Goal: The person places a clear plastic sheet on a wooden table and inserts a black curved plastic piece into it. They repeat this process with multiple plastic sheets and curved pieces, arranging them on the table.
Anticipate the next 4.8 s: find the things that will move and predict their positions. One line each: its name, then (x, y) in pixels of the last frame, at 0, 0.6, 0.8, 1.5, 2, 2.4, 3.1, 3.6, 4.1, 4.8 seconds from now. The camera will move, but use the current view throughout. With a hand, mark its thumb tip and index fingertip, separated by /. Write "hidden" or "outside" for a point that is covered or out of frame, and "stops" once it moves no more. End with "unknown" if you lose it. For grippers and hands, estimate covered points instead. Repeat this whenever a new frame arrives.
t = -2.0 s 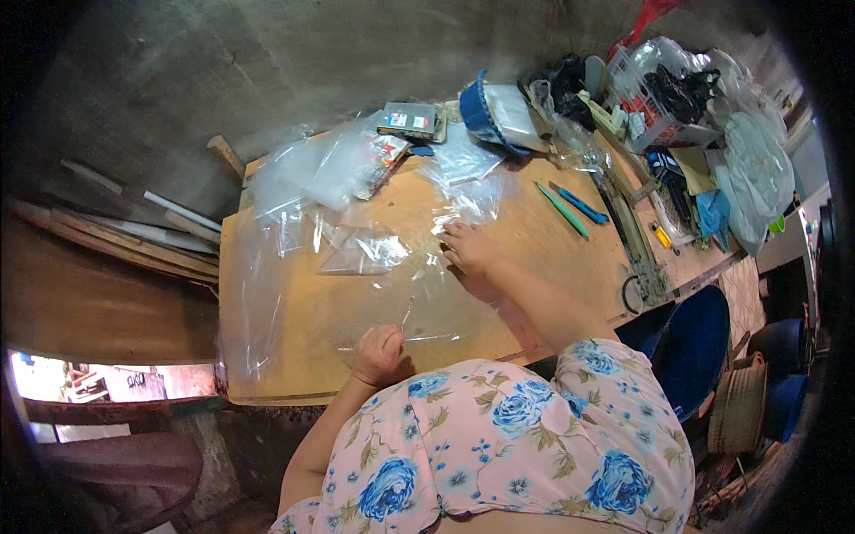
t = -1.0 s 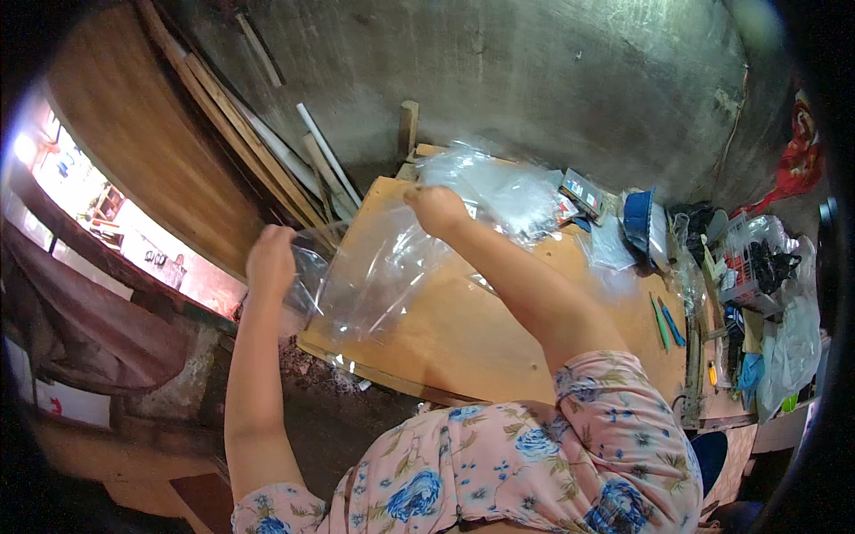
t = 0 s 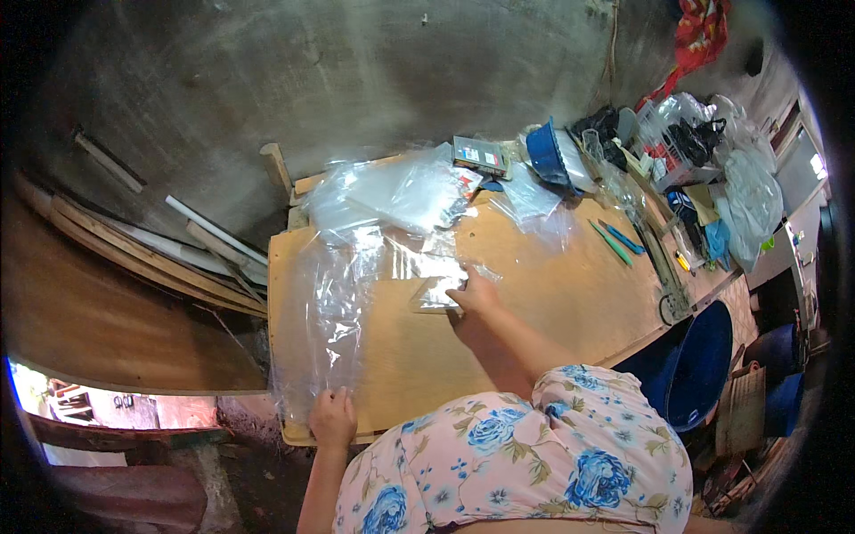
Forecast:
clear plastic sheet: (445, 290) (474, 259) (513, 271) (521, 264) (523, 290) (534, 261) (504, 272) (510, 296) (507, 307) (496, 301)
left hand: (351, 403)/(343, 390) (509, 321)/(467, 275) (534, 317)/(521, 287) (504, 290)/(520, 299) (494, 325)/(489, 333) (537, 280)/(536, 274) (467, 251)/(472, 245) (463, 272)/(470, 276) (470, 296)/(468, 299) (487, 352)/(474, 319)
right hand: (448, 290)/(463, 266) (497, 271)/(500, 266) (525, 281)/(526, 278) (541, 257)/(524, 252) (554, 239)/(553, 240) (553, 258)/(536, 279) (531, 268)/(525, 272) (552, 239)/(555, 240) (553, 269)/(553, 272) (524, 319)/(526, 292)

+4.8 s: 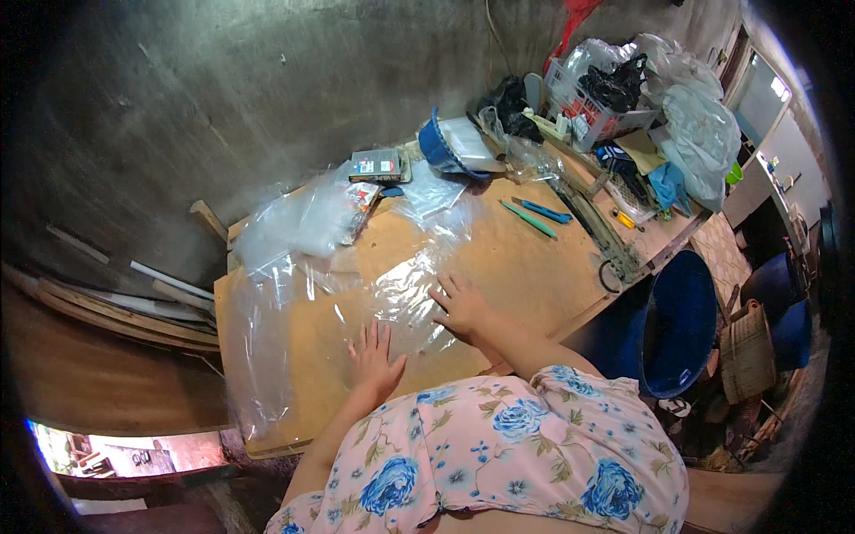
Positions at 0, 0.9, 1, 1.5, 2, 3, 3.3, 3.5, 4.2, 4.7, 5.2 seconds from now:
small clear plastic piece: hidden hidden hidden hidden (463, 220) (447, 228) (448, 275) (471, 299) (467, 289) stops
left hand: (406, 355)/(388, 326) (377, 351)/(406, 345) (365, 358)/(396, 359) (363, 373)/(429, 325) (380, 344)/(430, 350) (423, 353)/(406, 327) (438, 293)/(424, 277) (462, 298)/(460, 292) (455, 310)/(449, 291) (472, 320)/(467, 295) (461, 307)/(456, 289)
right hand: (439, 317)/(437, 289) (400, 377)/(365, 343) (409, 392)/(365, 359) (421, 336)/(402, 340) (418, 326)/(402, 329) (436, 223)/(438, 214) (451, 270)/(449, 262) (456, 295)/(456, 286) (476, 285)/(467, 270) (507, 322)/(500, 304) (490, 318)/(485, 295)

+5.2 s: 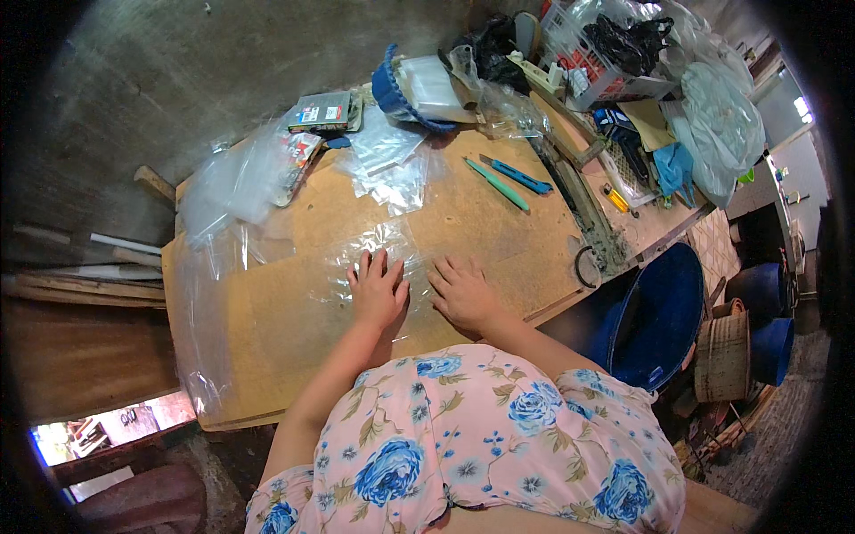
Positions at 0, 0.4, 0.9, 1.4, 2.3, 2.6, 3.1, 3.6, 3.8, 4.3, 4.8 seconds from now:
black curved piece: (576, 264) (576, 264) (576, 264) (577, 260) (435, 270) (434, 270) (524, 243) (557, 261) (556, 265) (559, 261) (569, 251)
left hand: (405, 284)/(401, 263) (413, 283)/(409, 259) (414, 284)/(405, 260) (412, 286)/(403, 259) (416, 284)/(406, 258) (416, 285)/(406, 258) (414, 283)/(406, 258) (454, 277)/(458, 249) (496, 268)/(502, 248) (394, 248)/(391, 233) (265, 343)/(273, 309)
right hand: (436, 301)/(434, 273) (444, 302)/(442, 273) (443, 301)/(443, 271) (572, 266)/(584, 263) (443, 275)/(451, 276) (442, 273)/(450, 275) (530, 246)/(526, 247) (562, 268)/(562, 266) (555, 272)/(558, 268) (563, 266)/(564, 264) (572, 256)/(573, 254)

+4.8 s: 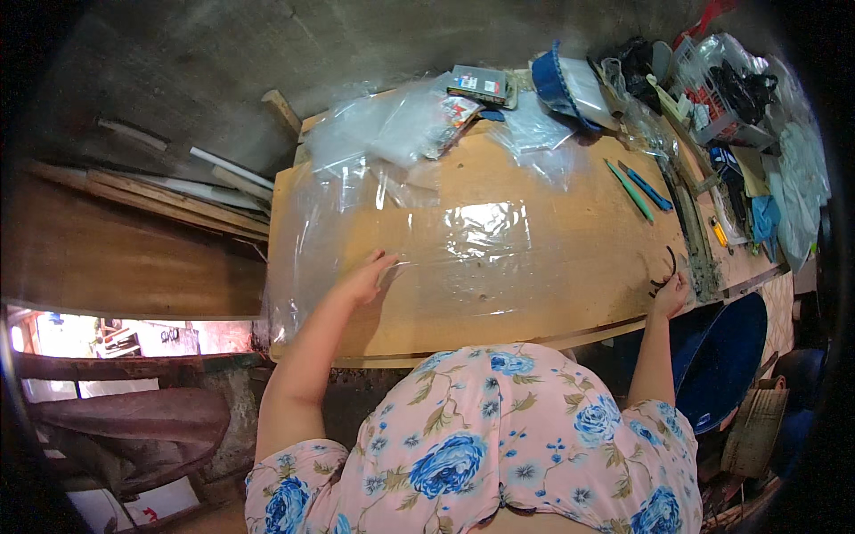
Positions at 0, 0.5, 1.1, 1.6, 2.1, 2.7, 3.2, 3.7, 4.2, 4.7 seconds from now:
clear plastic sheet: (474, 258) (474, 258) (474, 258) (474, 258) (474, 258) (474, 258) (474, 258) (467, 259) (445, 263) (324, 266)
black curved piece: (673, 268) (597, 250) (418, 268) (399, 264) (395, 265) (408, 251) (654, 273) (681, 269) (683, 278) (683, 278)
left hand: (375, 287)/(393, 255) (390, 293)/(377, 261) (377, 305)/(378, 275) unknown
right hand: (674, 274)/(675, 273) (602, 255)/(603, 248) (431, 272)/(432, 264) (413, 270)/(413, 265) (409, 274)/(409, 269) (426, 257)/(426, 253) (649, 277)/(655, 274) (677, 272)/(677, 273) (495, 263)/(484, 237) (337, 219)/(338, 220)

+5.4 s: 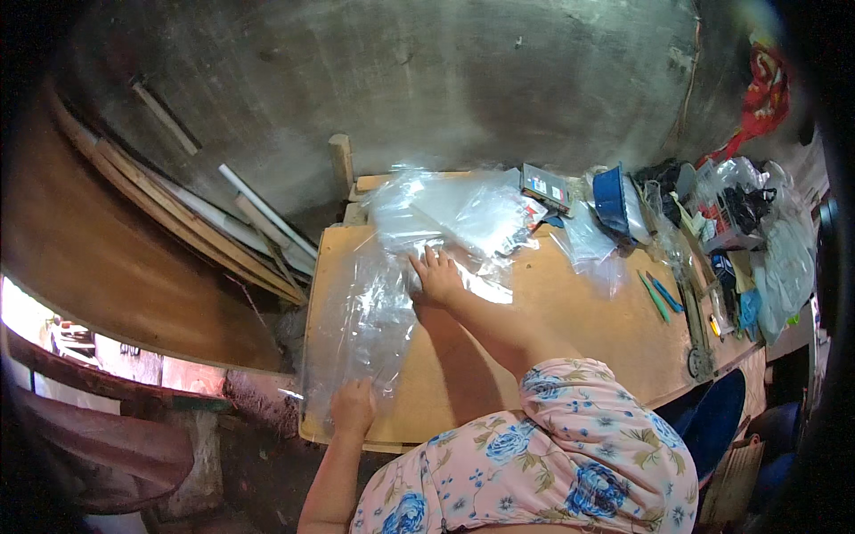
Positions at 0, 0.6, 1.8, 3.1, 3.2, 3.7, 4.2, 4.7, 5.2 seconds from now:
clear plastic sheet: (478, 280) (480, 305) (513, 345) (504, 318) (518, 312) (570, 289) (561, 308) (582, 298) (558, 327)
left hand: (367, 394)/(368, 386) (457, 381)/(430, 336) (449, 278)/(456, 275) (494, 305)/(486, 309) (509, 304)/(492, 304) (559, 321)/(543, 309) (566, 328)/(548, 342) (557, 328)/(541, 336) (510, 321)/(506, 326)
right hand: (421, 278)/(416, 259) (474, 306)/(470, 304) (552, 348)/(549, 346) (528, 317)/(523, 317) (544, 313)/(545, 313) (589, 310)/(589, 308) (564, 326)/(559, 325) (592, 302)/(598, 295) (582, 320)/(578, 326)

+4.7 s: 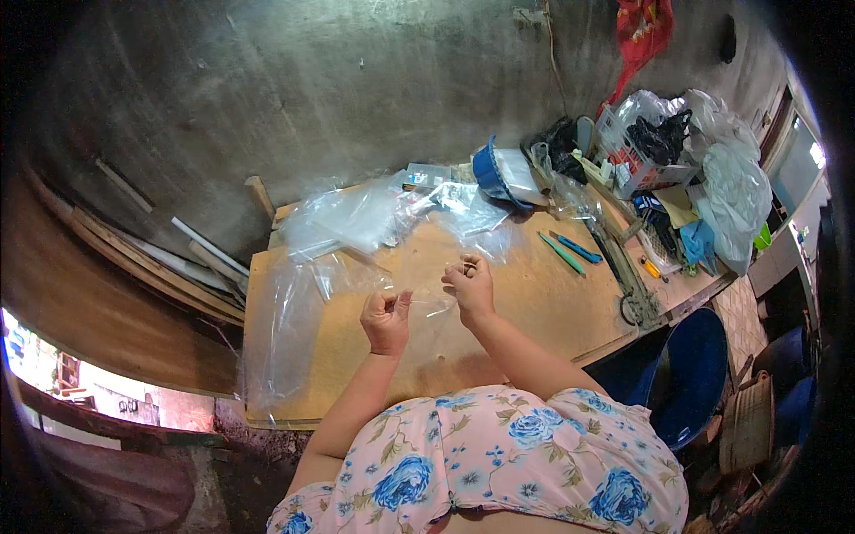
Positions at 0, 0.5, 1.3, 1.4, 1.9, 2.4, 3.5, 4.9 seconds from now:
clear plastic sheet: (421, 260) (439, 297) (437, 317) (436, 309) (453, 318) stops
small clear plastic piece: hidden hidden hidden hidden (497, 248) (502, 250) (480, 301) (471, 300)
left hand: (406, 291)/(395, 302) (395, 301)/(396, 306) (435, 350)/(422, 326) (434, 356)/(425, 326) (398, 362)/(406, 327) (400, 374)/(394, 340) (447, 320)/(448, 304) (492, 321)/(486, 300)
right hand: (449, 264)/(460, 258) (474, 289)/(471, 296) (433, 303)/(433, 287) (447, 292)/(452, 271) (498, 318)/(510, 300) (508, 267)/(514, 267) (517, 302)/(512, 291) (519, 330)/(516, 315)

